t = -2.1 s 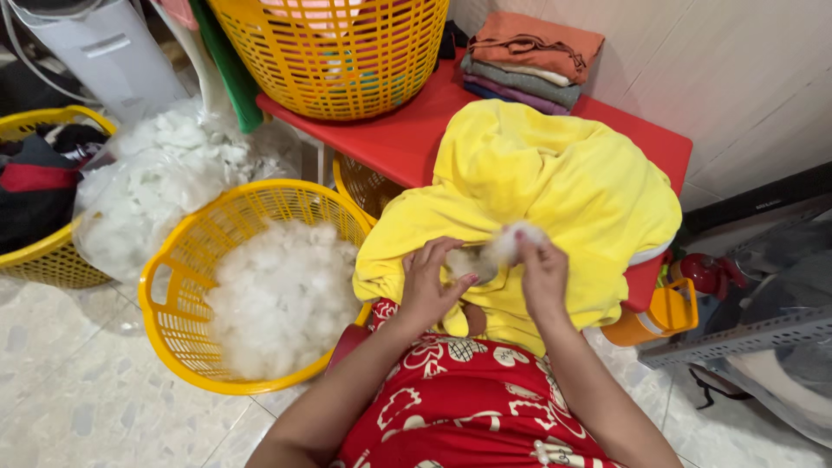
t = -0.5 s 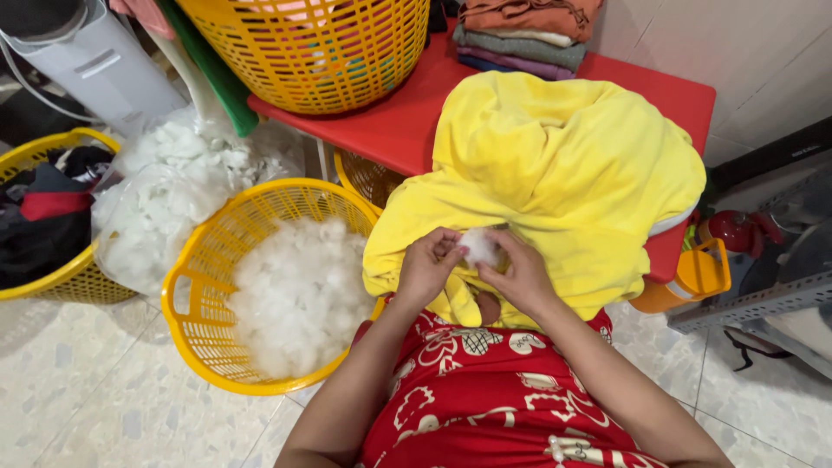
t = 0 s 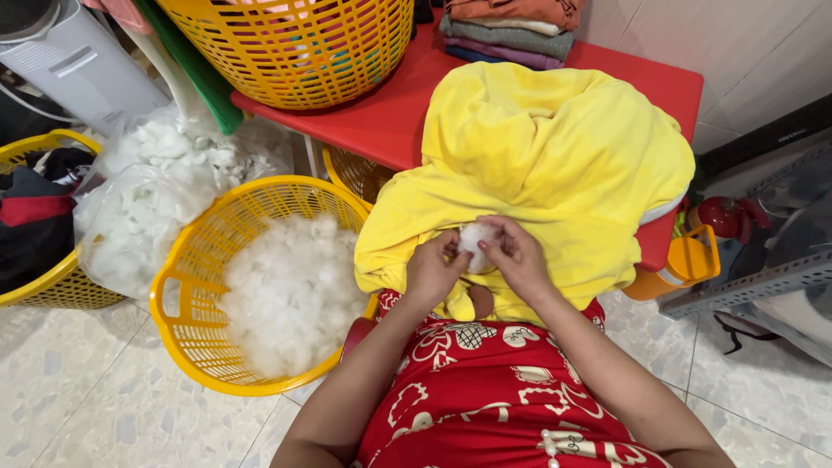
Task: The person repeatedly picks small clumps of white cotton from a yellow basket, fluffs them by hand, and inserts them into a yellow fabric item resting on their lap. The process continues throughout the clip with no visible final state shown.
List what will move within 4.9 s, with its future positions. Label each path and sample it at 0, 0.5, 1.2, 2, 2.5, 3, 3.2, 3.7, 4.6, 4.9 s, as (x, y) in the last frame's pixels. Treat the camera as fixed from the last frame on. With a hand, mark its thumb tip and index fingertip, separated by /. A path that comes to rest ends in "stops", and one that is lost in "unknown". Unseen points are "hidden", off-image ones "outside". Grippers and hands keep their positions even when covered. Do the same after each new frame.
yellow plush fabric cover: (533, 189) (530, 189) (528, 191) (523, 187) (515, 191) (519, 188) (513, 184) (517, 189) stops
white cotton clump: (476, 241) (485, 238) (469, 239) (468, 233) (529, 196) (460, 239) (457, 241) (462, 239) (463, 212) (378, 224)
left hand: (470, 255)/(464, 248) (465, 255)/(459, 254) (459, 249)/(449, 247) (458, 246)/(454, 246) (460, 248)/(450, 250) (457, 257)/(452, 243) (458, 258)/(450, 244) (463, 259)/(451, 254) (452, 230)/(433, 191) (380, 227)/(381, 212)
right hand: (481, 243)/(481, 222) (507, 221)/(502, 215) (461, 261)/(471, 230) (481, 239)/(479, 226) (542, 202)/(538, 192) (469, 243)/(467, 222) (456, 270)/(463, 227) (463, 252)/(464, 236) (466, 227)/(468, 209) (428, 260)/(422, 224)

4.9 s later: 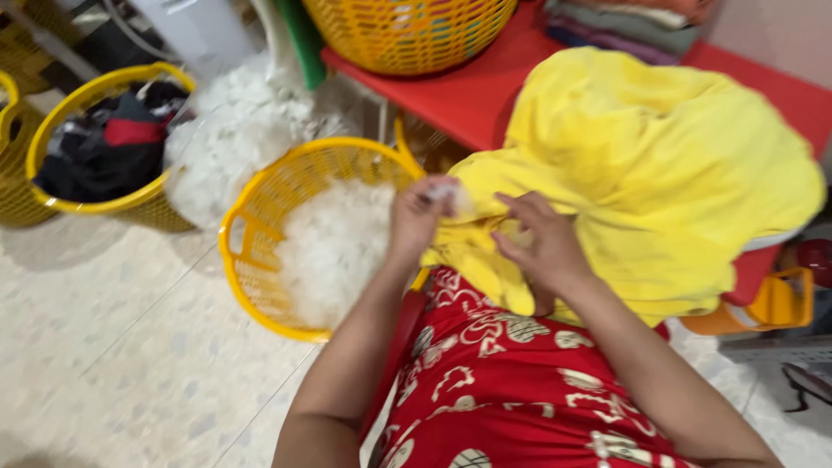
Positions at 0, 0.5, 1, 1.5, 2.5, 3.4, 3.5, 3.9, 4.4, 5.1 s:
yellow plush fabric cover: (630, 189) (587, 188) (610, 183) (622, 187) stops
white cotton clump: hidden hidden (523, 227) (542, 226) (544, 232) (536, 228) (536, 227) (534, 233) (544, 234) (574, 226)
left hand: (448, 197)/(452, 183) (324, 233)/(308, 227) (498, 224)/(498, 207) (536, 244)/(530, 226) (520, 231)/(520, 226) (492, 211)/(494, 212) (492, 211)/(494, 212) (504, 224)/(512, 210) (506, 222)/(504, 219) (459, 197)/(471, 179)
right hand: (495, 241)/(496, 203) (532, 265)/(542, 212) (522, 251)/(533, 220) (545, 230)/(540, 226) (531, 240)/(536, 223) (551, 231)/(556, 230) (549, 231)/(556, 226) (531, 241)/(533, 213) (544, 244)/(543, 229) (580, 229)/(577, 222)

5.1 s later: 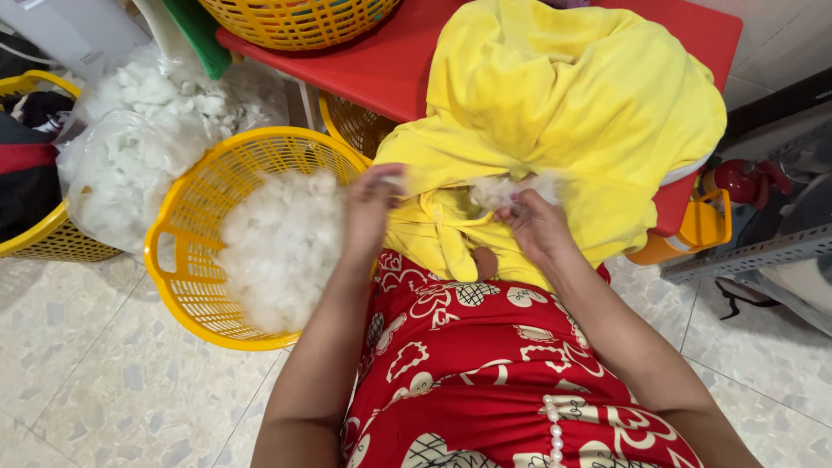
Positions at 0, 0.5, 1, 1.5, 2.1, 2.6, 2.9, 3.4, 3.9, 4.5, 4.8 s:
yellow plush fabric cover: (546, 146) (546, 146) (546, 146) (546, 146) (546, 146) (546, 146) (546, 146) (538, 144) (506, 153) (488, 170) (491, 174)
white cotton clump: (510, 192) (494, 198) (498, 194) (487, 203) (475, 204) (511, 188) (465, 196) (337, 175) hidden hidden hidden
left hand: (393, 184)/(401, 163) (466, 206)/(465, 205) (417, 188)/(418, 176) (472, 205)/(474, 202) (462, 204)/(462, 196) (334, 171)/(334, 168) (439, 199)/(439, 190) (337, 181)/(333, 173) (311, 255)/(262, 240) (281, 246)/(280, 232) (285, 266)/(268, 258)
right hand: (516, 195)/(513, 188) (512, 200)/(505, 192) (501, 193)/(485, 174) (481, 214)/(474, 169) (492, 202)/(487, 197) (522, 186)/(523, 183) (501, 193)/(501, 187) (466, 228)/(457, 189) (462, 232)/(454, 219) (474, 242)/(465, 230) (467, 246)/(464, 228)

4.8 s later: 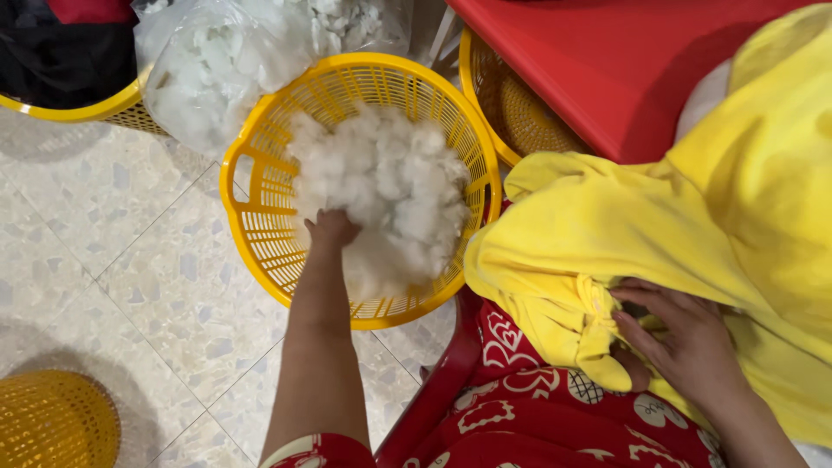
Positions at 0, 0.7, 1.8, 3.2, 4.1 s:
yellow plush fabric cover: (695, 241) outside outside stops
left hand: (353, 216)/(336, 198) (557, 267)/(558, 242) (617, 262)/(624, 246) (635, 302)/(641, 288) (633, 283)/(634, 274)
right hand: (621, 326)/(621, 297) (662, 325)/(659, 325) (664, 322)/(685, 277) (644, 325)/(644, 281) (654, 316)/(657, 275)

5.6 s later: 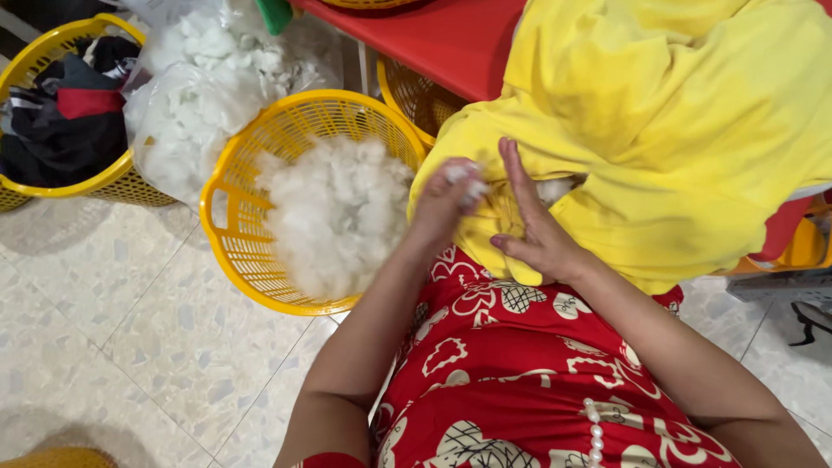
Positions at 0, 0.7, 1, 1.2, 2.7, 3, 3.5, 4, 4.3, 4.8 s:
yellow plush fabric cover: (624, 143) (637, 142) (637, 131) (636, 138) (639, 128) (639, 128) (639, 128) (639, 128) (615, 139) (605, 136)
white cotton clump: (464, 179) (354, 211) (354, 211) (354, 211) (354, 211) (354, 211) (354, 211) (354, 211) hidden hidden
white cotton clump: hidden (554, 183) (545, 189) (532, 192) (538, 178) (525, 185) (573, 173) (501, 183) (358, 166) hidden
left hand: (467, 178)/(471, 168) (407, 137)/(406, 116) (528, 207)/(528, 203) (517, 208)/(518, 182) (513, 190)/(521, 174) (517, 196)/(520, 190) (499, 185)/(500, 187) (510, 187)/(513, 178) (370, 161)/(365, 156) (340, 209)/(323, 196)
right hand: (489, 242)/(514, 140) (550, 219)/(546, 215) (553, 215)/(558, 185) (537, 213)/(544, 177) (557, 184)/(561, 172) (536, 197)/(535, 187) (596, 183)/(588, 177) (525, 210)/(524, 193) (535, 225)/(525, 203) (534, 224)/(521, 202)

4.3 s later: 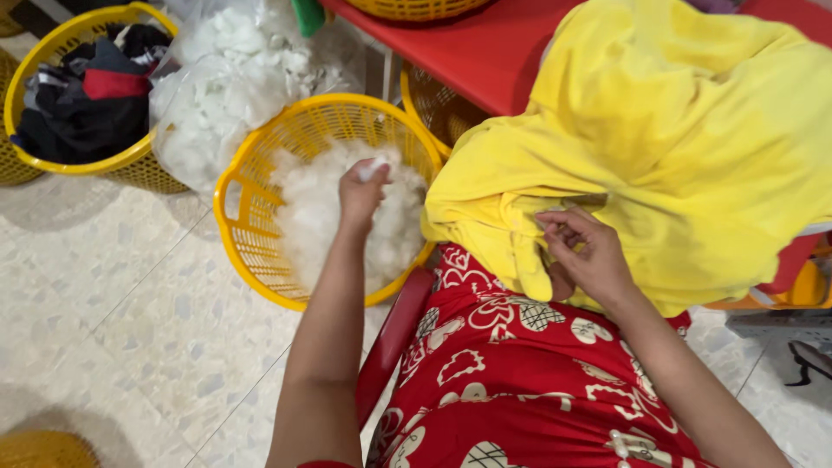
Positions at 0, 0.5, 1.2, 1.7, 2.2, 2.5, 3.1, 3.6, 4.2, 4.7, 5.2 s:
yellow plush fabric cover: (637, 162) (627, 158) (643, 157) (636, 159) (650, 157) (651, 156) (653, 157) (653, 157) (625, 158) (630, 159) (642, 148)
white cotton clump: hidden hidden (545, 217) (535, 228) (534, 222) (536, 229) (561, 206) (527, 219) (371, 185) hidden hidden
left hand: (387, 164)/(382, 158) (351, 208)/(335, 194) (533, 263)/(533, 245) (526, 263)/(520, 255) (521, 253)/(513, 232) (520, 252)/(515, 232) (517, 185)/(533, 187) (514, 185)/(538, 196) (363, 165)/(369, 173) (341, 194)/(334, 205) (538, 226)/(543, 219)
right hand: (548, 240)/(540, 218) (548, 240)/(537, 216) (551, 262)/(546, 237) (544, 252)/(539, 222) (534, 258)/(525, 195) (527, 248)/(514, 204) (542, 219)/(546, 192) (537, 237)/(538, 202) (529, 242)/(526, 214) (550, 223)/(553, 197) (566, 236)/(562, 203)

